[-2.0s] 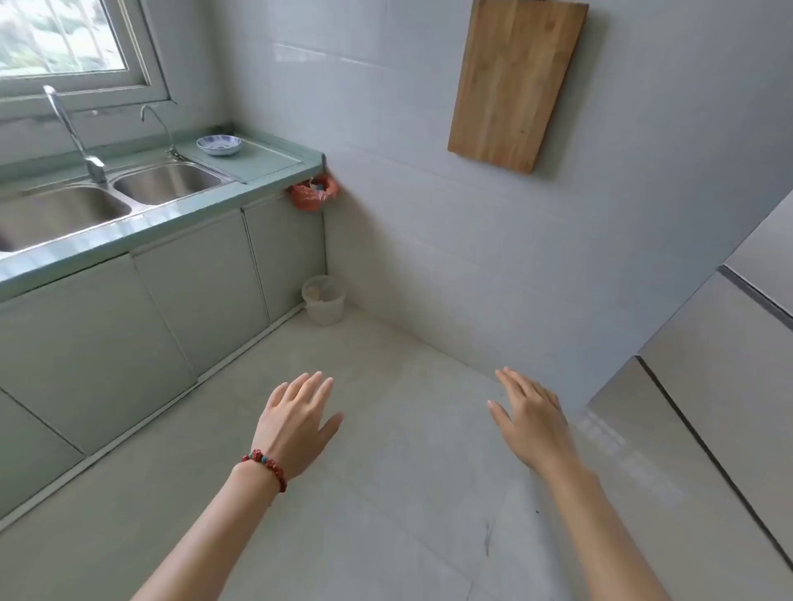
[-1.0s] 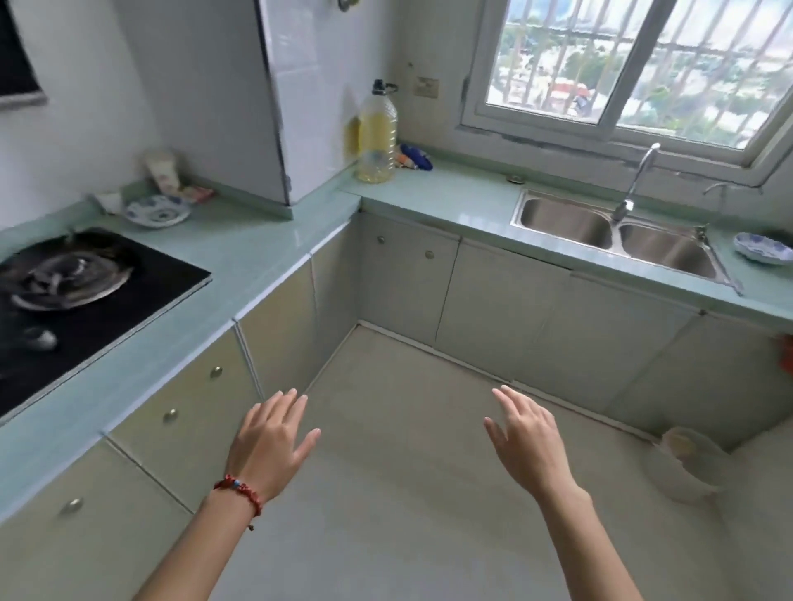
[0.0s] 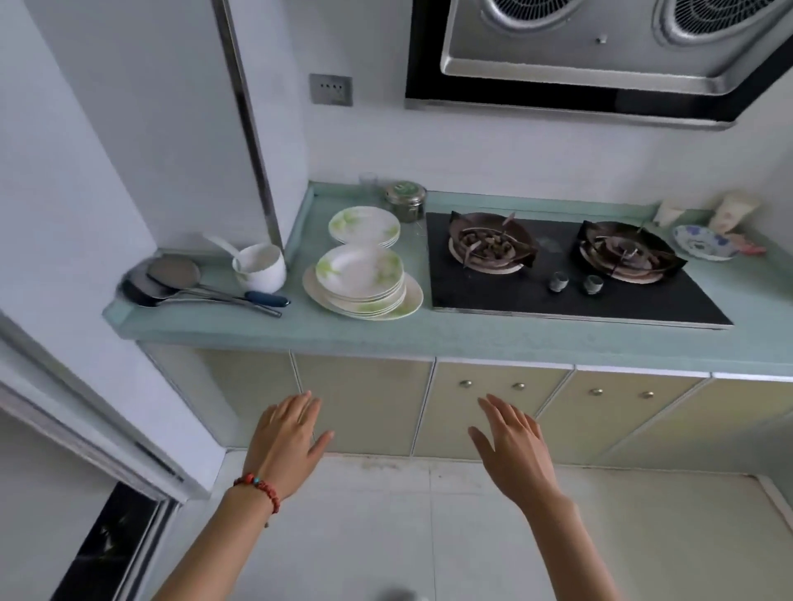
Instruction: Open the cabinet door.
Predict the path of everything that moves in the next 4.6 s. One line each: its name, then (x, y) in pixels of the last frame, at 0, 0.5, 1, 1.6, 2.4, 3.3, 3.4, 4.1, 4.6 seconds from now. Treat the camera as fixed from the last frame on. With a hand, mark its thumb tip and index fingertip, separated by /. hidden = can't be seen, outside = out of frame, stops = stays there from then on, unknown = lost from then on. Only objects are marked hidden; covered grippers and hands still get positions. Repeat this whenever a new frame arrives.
pale green cabinet door: (245, 397) (245, 397) (245, 397) (255, 394) (209, 401) (184, 418) (178, 420) (170, 440) (159, 439)
pale green cabinet door: (359, 404) (359, 404) (359, 404) (362, 390) (380, 401) (382, 428) (384, 429) (408, 449) (415, 452)
left hand: (328, 430)/(309, 423) (280, 369)/(264, 379) (276, 369)/(269, 359) (284, 353)/(278, 343) (250, 397)/(250, 394) (188, 448)/(184, 445) (172, 457)/(170, 454) (94, 485)/(95, 480) (85, 481)/(75, 468)
right hand: (471, 423)/(479, 391) (366, 373)/(370, 351) (312, 366)/(318, 356) (295, 356)/(298, 345) (295, 394)/(295, 399) (320, 446)/(316, 452) (325, 452)/(321, 457) (374, 489)/(384, 492) (395, 499)/(410, 496)

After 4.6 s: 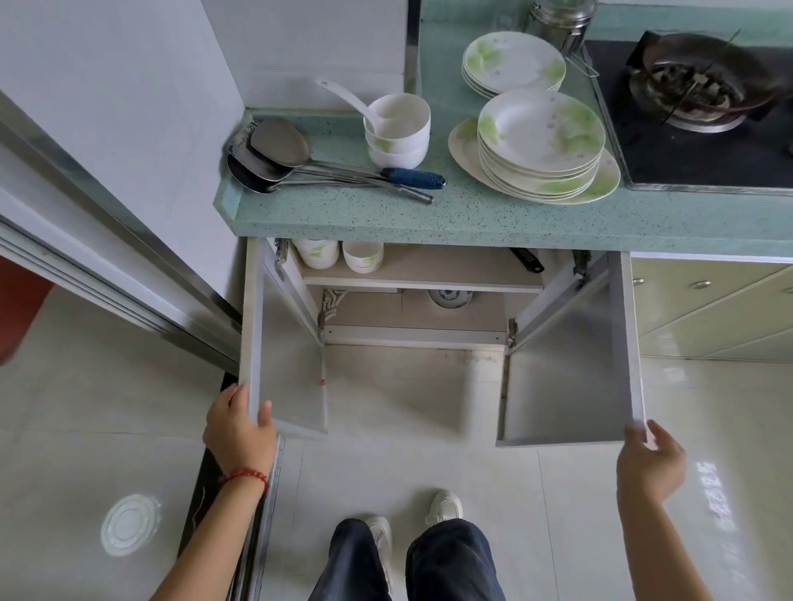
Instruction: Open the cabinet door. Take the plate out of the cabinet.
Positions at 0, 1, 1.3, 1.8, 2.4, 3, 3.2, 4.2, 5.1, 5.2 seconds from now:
pale green cabinet door: (285, 344) (230, 379) stops
pale green cabinet door: (572, 359) (594, 400) stops
blue and white floral plate: (451, 296) (451, 296) (451, 296) (451, 296) (451, 296) (446, 300) (445, 304) (450, 353) (498, 381) (513, 386)
left hand: (269, 406)/(251, 392) (423, 361)/(416, 342) (425, 345)/(418, 329) (430, 324)/(423, 311) (430, 298)/(425, 291) (430, 301)/(429, 290) (430, 305)/(427, 293) (426, 358)/(421, 351) (444, 394)/(442, 376) (453, 399)/(449, 379)
right hand: (630, 427)/(642, 423) (499, 362)/(507, 349) (483, 347)/(490, 338) (468, 320)/(475, 313) (468, 299)/(474, 294) (464, 301)/(463, 296) (462, 304)/(461, 299) (471, 367)/(471, 355) (511, 418)/(509, 400) (523, 425)/(522, 407)

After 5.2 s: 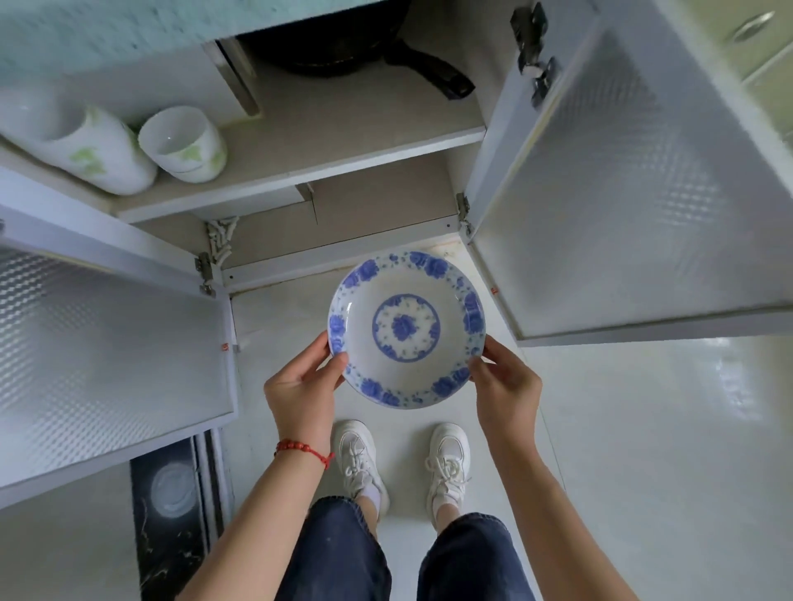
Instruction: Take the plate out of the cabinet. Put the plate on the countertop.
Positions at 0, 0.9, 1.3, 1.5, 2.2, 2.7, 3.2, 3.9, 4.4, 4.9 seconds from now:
left hand: (346, 354)/(331, 324) (713, 551)/(728, 468) outside outside unknown
right hand: (473, 361)/(467, 333) outside unknown

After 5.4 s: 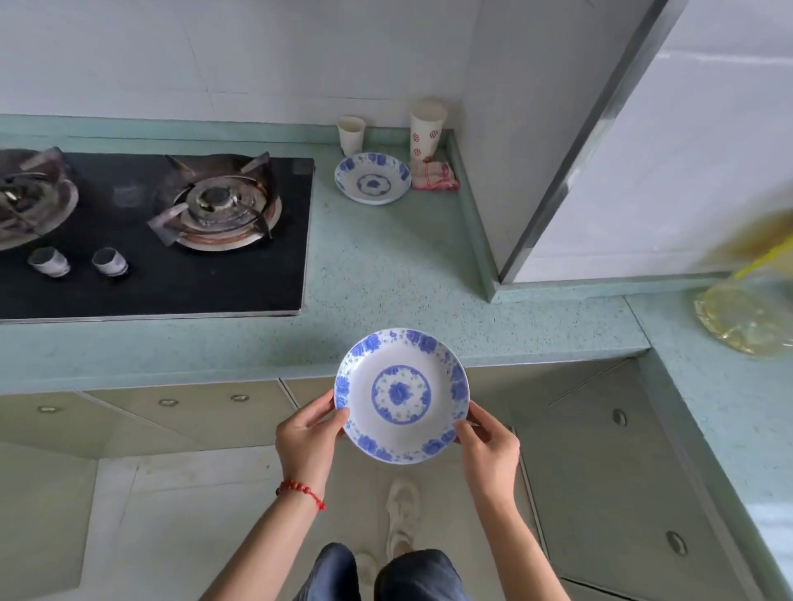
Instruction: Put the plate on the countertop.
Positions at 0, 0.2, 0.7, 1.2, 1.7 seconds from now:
blue and white floral plate: (401, 395) (398, 356) (388, 302) (380, 277) (380, 247)
left hand: (347, 411)/(340, 387) (349, 374)/(341, 353) (351, 319)/(342, 303) (345, 292)/(336, 281) (346, 260)/(337, 252)
right hand: (457, 420)/(448, 400) (450, 376)/(438, 358) (432, 310)/(427, 297) (422, 287)/(417, 274) (419, 259)/(410, 246)

